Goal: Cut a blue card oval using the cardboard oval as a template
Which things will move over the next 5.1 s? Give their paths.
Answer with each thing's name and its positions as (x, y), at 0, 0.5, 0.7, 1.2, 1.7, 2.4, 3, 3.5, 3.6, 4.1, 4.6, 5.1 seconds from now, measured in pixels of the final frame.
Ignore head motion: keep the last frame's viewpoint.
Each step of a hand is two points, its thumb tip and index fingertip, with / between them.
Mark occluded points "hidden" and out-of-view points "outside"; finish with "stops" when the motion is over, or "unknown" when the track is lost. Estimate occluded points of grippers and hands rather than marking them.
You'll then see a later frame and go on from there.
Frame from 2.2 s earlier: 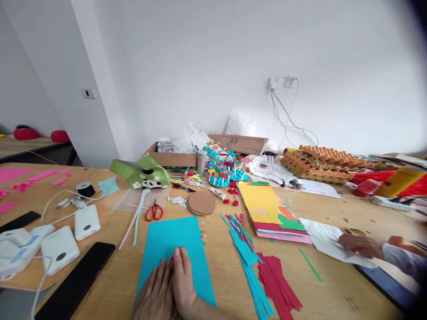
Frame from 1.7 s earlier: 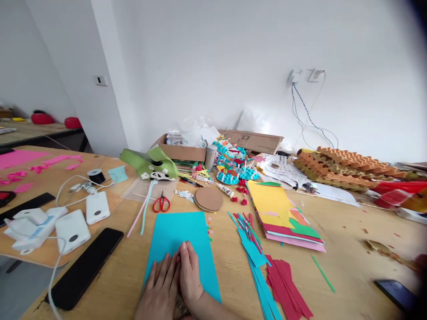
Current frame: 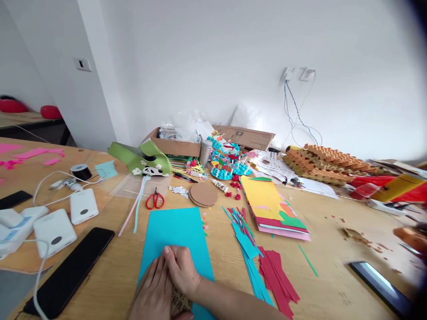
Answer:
left hand: (187, 310)/(174, 261) (185, 305)/(177, 258) (185, 303)/(176, 258) (167, 283)/(176, 257) (181, 304)/(175, 259) (183, 319)/(163, 268) (181, 317)/(166, 264) (178, 315)/(163, 267) (177, 314)/(163, 267) (177, 314)/(167, 269) (159, 305)/(158, 267) (121, 285)/(122, 277)
right hand: (165, 247)/(171, 267) (190, 201)/(195, 191) (199, 200)/(203, 191) (187, 194)/(187, 193) (168, 250)/(163, 251) (157, 269)/(157, 280) (160, 242)/(168, 260) (159, 242)/(166, 261) (159, 240)/(167, 260) (161, 250)/(167, 272) (166, 249)/(172, 271) (170, 244)/(175, 267)

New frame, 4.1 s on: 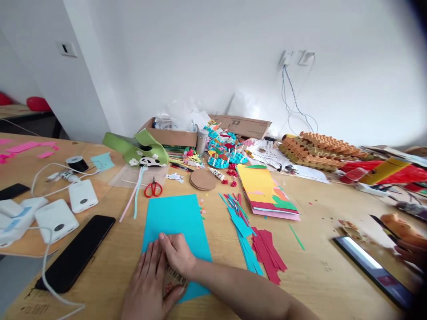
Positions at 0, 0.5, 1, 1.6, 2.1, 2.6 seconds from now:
blue card sheet: (176, 240) (176, 240) (176, 240) (176, 240) (173, 244) (174, 203)
printed cardboard oval: (170, 276) (170, 276) (170, 276) (170, 276) (170, 269) (183, 238)
left hand: (178, 285)/(168, 248) (161, 278)/(159, 247) (125, 263)/(126, 256) (136, 250)/(137, 248) (163, 254)/(162, 249) (163, 235)/(166, 221)
right hand: (161, 232)/(167, 251) (165, 231)/(172, 250) (169, 226)/(175, 246) (173, 224)/(177, 244) (196, 213)/(198, 238) (251, 253)/(234, 229)

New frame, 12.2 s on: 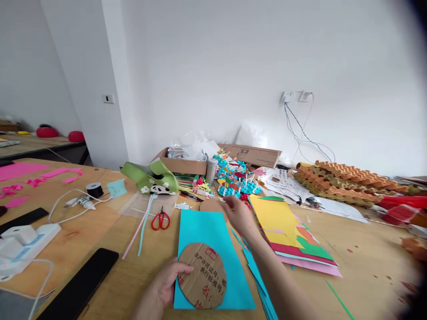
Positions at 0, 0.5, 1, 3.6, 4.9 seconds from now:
blue card sheet: (209, 255) (208, 243) (203, 255) (206, 248) (187, 231)
printed cardboard oval: (202, 275) (191, 283) (197, 270) (197, 253) (188, 240)
red-handled scissors: (161, 219) (170, 217) (180, 215) hidden (237, 233)
left hand: (194, 269)/(199, 258) (191, 262)/(192, 246) (189, 264)/(194, 255) (188, 253)/(186, 236) (184, 244)/(177, 231)

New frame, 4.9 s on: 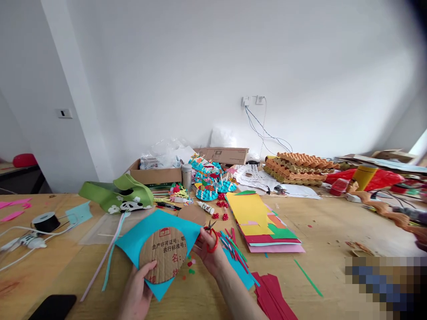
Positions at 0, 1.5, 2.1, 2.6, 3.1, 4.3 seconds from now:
blue card sheet: (159, 246) (157, 243) (166, 246) (170, 246) stops
printed cardboard oval: (163, 255) (167, 247) (171, 252) (177, 256) stops
red-handled scissors: (211, 235) (206, 273) (207, 279) stops
left hand: (158, 261)/(150, 248) (174, 264)/(168, 246) (173, 266)/(166, 246) (179, 269)/(172, 250) (181, 270)/(174, 250) (181, 271)/(174, 252)
right hand: (202, 229)/(197, 233) (200, 256)/(195, 270) (201, 262)/(196, 284) (201, 264)/(194, 285) (202, 262)/(194, 289) (201, 265)/(196, 289)

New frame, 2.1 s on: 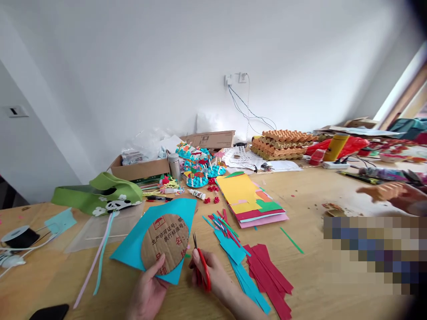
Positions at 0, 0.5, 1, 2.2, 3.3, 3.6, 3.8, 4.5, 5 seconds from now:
blue card sheet: (159, 238) (163, 238) (163, 239) (164, 241) (166, 241) stops
printed cardboard oval: (165, 244) (171, 245) (172, 246) (173, 247) (172, 249) (171, 250) stops
left hand: (167, 256)/(159, 239) (173, 258)/(165, 241) (175, 258)/(167, 240) (176, 259)/(168, 243) (172, 261)/(166, 244) (171, 260)/(163, 242) (170, 260)/(162, 243) (167, 256)/(163, 245) (167, 257)/(164, 245)

